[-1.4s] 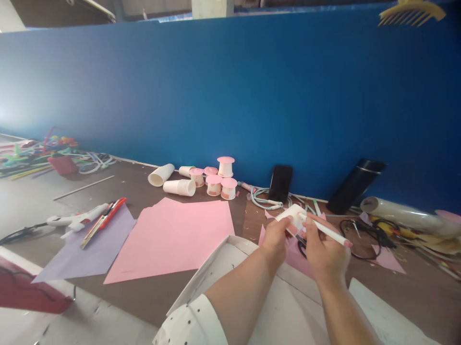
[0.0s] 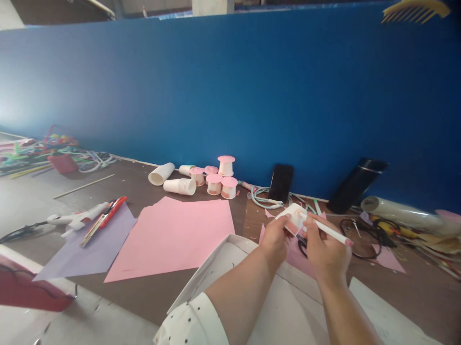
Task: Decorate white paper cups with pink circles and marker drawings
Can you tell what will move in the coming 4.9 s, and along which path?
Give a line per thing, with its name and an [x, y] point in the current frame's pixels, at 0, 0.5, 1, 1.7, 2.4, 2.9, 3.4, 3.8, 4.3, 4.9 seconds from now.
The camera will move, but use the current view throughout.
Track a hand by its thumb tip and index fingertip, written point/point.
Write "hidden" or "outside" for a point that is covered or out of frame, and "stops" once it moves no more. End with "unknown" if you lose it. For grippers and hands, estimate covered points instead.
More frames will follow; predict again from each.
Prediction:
white paper cup with marker drawings: [293, 217] [293, 217] [293, 217] [291, 216] [301, 221] [302, 221] [291, 219] stops
white marker with pink end: [328, 230] [328, 230] [328, 230] [341, 233] [335, 233] [331, 233] [333, 233] [335, 233] [330, 233] [329, 232]
left hand: [291, 215]/[294, 211] [290, 214]/[292, 211] [288, 215]/[291, 211] [284, 212]/[285, 209] [283, 207]/[297, 209] [312, 223]/[313, 214] [296, 216]/[294, 210] [289, 214]/[288, 209] [292, 215]/[292, 209] [294, 216]/[294, 210]
right hand: [310, 218]/[307, 216] [310, 219]/[307, 216] [309, 219]/[306, 216] [325, 218]/[325, 209] unknown

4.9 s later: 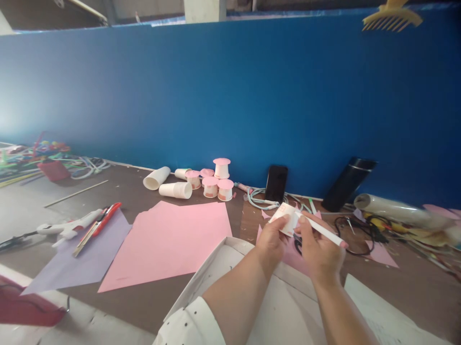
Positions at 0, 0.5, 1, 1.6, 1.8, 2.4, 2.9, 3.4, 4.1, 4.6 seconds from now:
right hand: [305, 218]/[302, 213] [305, 217]/[303, 213] [304, 218]/[301, 214] [303, 219]/[300, 217] [303, 219]/[300, 217] [302, 219]/[299, 217] [301, 219]/[298, 217] [300, 220]/[298, 219] [299, 220]/[296, 220] [308, 217]/[305, 213]

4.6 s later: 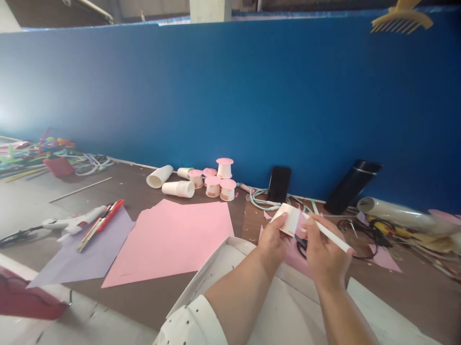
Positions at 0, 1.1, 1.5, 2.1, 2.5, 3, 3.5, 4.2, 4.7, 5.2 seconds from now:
white paper cup with marker drawings: [287, 218] [302, 223] [295, 221] stops
left hand: [287, 213]/[288, 210] [311, 224]/[314, 216] [303, 223]/[300, 213] [301, 222]/[298, 210] [304, 223]/[303, 211] [305, 223]/[303, 213] [304, 223]/[302, 215] [302, 223]/[300, 217] [301, 223]/[299, 214] [301, 223]/[298, 214]

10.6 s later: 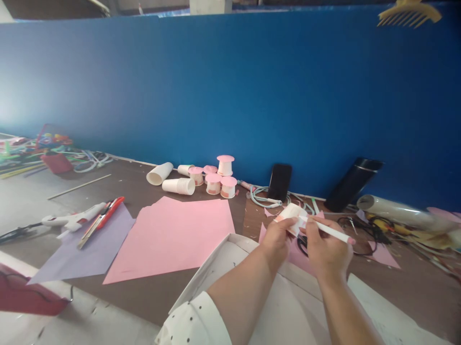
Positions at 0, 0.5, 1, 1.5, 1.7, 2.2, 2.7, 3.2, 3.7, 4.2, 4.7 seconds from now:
white marker with pink end: [331, 231] [330, 230] [332, 232] [342, 237] [340, 236] [332, 232] [331, 231] [332, 233] [330, 233] stops
right hand: [311, 221]/[310, 221] [310, 220]/[309, 221] [314, 219]/[313, 218] [320, 219]/[320, 217] [318, 219]/[318, 218] [313, 220]/[312, 220] [312, 221]/[311, 221] [313, 220]/[313, 220] [310, 220]/[310, 219] stops

